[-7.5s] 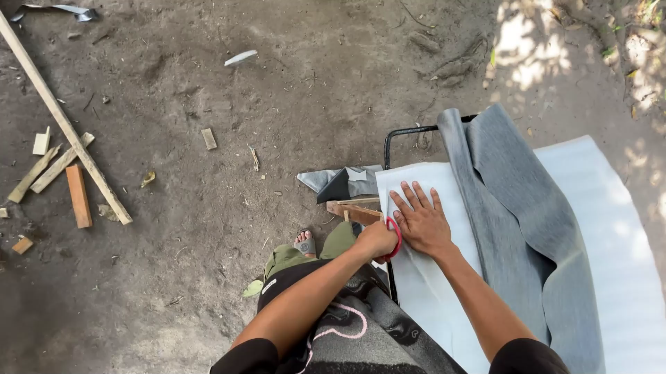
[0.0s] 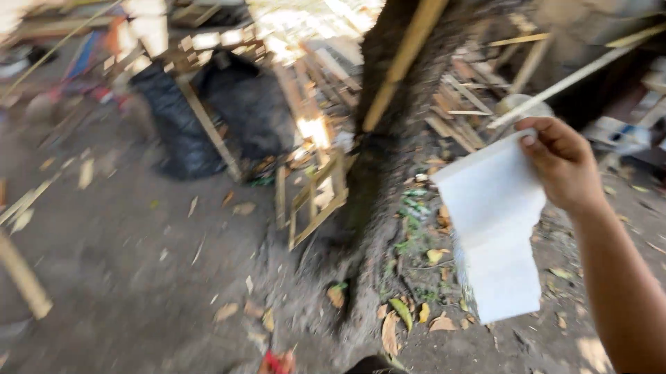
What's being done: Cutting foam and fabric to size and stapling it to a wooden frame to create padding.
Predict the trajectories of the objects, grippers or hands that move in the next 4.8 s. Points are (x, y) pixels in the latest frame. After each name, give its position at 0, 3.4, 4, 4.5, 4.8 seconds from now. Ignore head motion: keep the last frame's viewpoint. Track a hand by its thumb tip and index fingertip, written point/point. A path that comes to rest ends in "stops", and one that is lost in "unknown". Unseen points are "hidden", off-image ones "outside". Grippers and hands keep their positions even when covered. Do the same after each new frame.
long white foam strip: (494, 223) outside outside outside outside
right hand: (522, 140)/(516, 131) outside outside outside outside

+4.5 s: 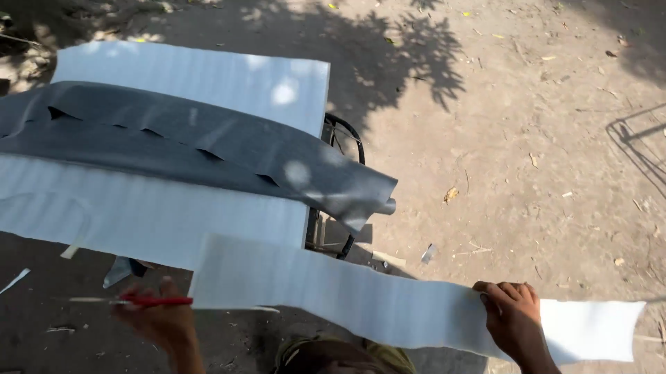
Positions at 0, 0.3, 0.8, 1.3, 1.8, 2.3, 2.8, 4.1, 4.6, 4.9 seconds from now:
red-handled scissors: (140, 301) (265, 287) (247, 217) (200, 237) (194, 191) (193, 185) (196, 181) (199, 171) (196, 260) (182, 244)
long white foam strip: (416, 312) (379, 253) (294, 241) (238, 227) (231, 203) (235, 205) (238, 219) (225, 185) (203, 196) (195, 175)
folded gray fabric: (166, 140) (166, 140) (166, 140) (166, 140) (193, 140) (204, 156) (197, 162) (186, 148) (203, 146) (203, 146)
left hand: (169, 273)/(142, 283) (293, 269)/(271, 269) (276, 214)/(261, 221) (217, 240)/(205, 243) (215, 190)/(204, 192) (216, 179)/(202, 187) (216, 181)/(204, 184) (205, 177)/(194, 180) (200, 231)/(204, 245) (184, 222)/(192, 230)
right hand: (487, 296)/(474, 289) (369, 255)/(353, 262) (304, 297)/(295, 307) (254, 192)/(254, 172) (254, 171)/(262, 164) (240, 103)/(245, 110) (256, 135)/(257, 138) (230, 119)/(227, 120) (276, 49)/(281, 51) (282, 80)/(293, 80)

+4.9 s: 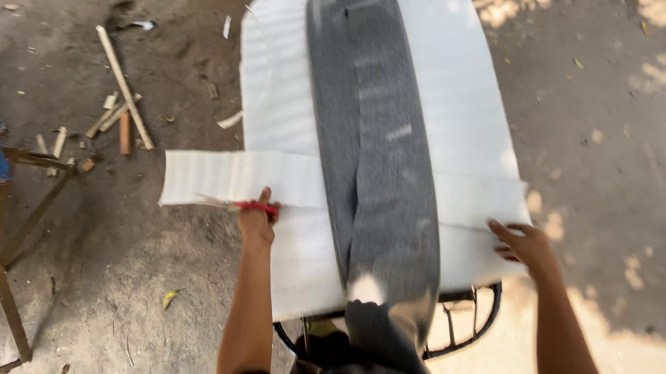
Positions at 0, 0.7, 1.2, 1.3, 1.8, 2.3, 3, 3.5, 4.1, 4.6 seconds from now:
red-handled scissors: (246, 206) (258, 319) (259, 356) (264, 355) (276, 333) (253, 367) (273, 364) (276, 356) (277, 361) outside
long white foam strip: (317, 182) (330, 284) (329, 303) (330, 305) (331, 300) (338, 331) stops
left hand: (270, 194)/(263, 206) (292, 308)/(272, 313) (279, 348)/(273, 347) (282, 344)/(278, 342) (299, 335)/(287, 327) (284, 361)/(267, 355) (287, 353)/(286, 353) (291, 344)/(292, 349) (292, 351)/(293, 354) (271, 370)/outside
right hand: (492, 223)/(509, 230) (531, 279)/(572, 278) (494, 298)/(488, 307) (482, 300)/(479, 308) (462, 295)/(474, 310) (452, 332)/(457, 342) (487, 321)/(487, 323) (480, 317)/(490, 323) (481, 318)/(491, 325) (562, 328)/(614, 325)

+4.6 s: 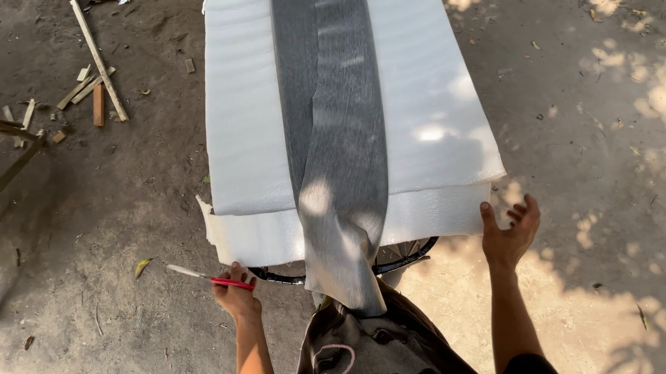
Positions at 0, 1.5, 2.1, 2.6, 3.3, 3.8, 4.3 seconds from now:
red-handled scissors: (216, 279) (350, 172) (349, 166) stops
long white foam strip: (298, 235) (294, 229) (397, 220) (296, 230) (297, 232) (390, 226) (307, 230)
left hand: (232, 265)/(228, 272) (360, 177)/(347, 152) (260, 249)/(258, 262) (248, 253)/(249, 258) (230, 259)/(228, 259) (304, 225)/(296, 227) (429, 195)/(425, 187)
right hand: (484, 203)/(525, 195) (446, 195)/(452, 197) (450, 194)/(452, 195) (447, 195)/(450, 199) (463, 213)/(468, 213) (462, 198)/(466, 202) (458, 182)/(455, 190)

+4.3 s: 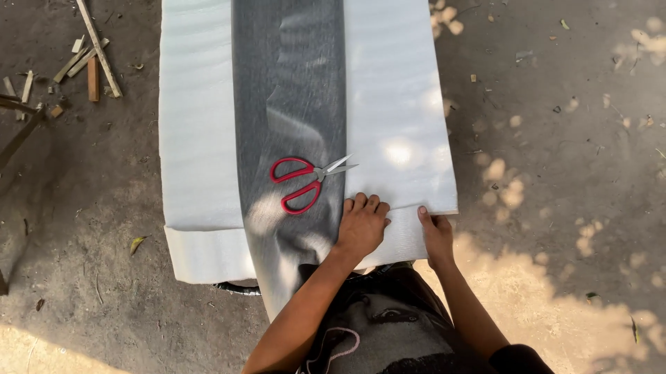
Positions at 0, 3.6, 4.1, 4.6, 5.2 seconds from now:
long white foam strip: (248, 255) (299, 256) (299, 256) (299, 256) (315, 246)
metal stapler: hidden hidden hidden outside (133, 197)
right hand: (422, 206)/(421, 213) outside outside outside/(1, 326) (98, 305)/(129, 307)

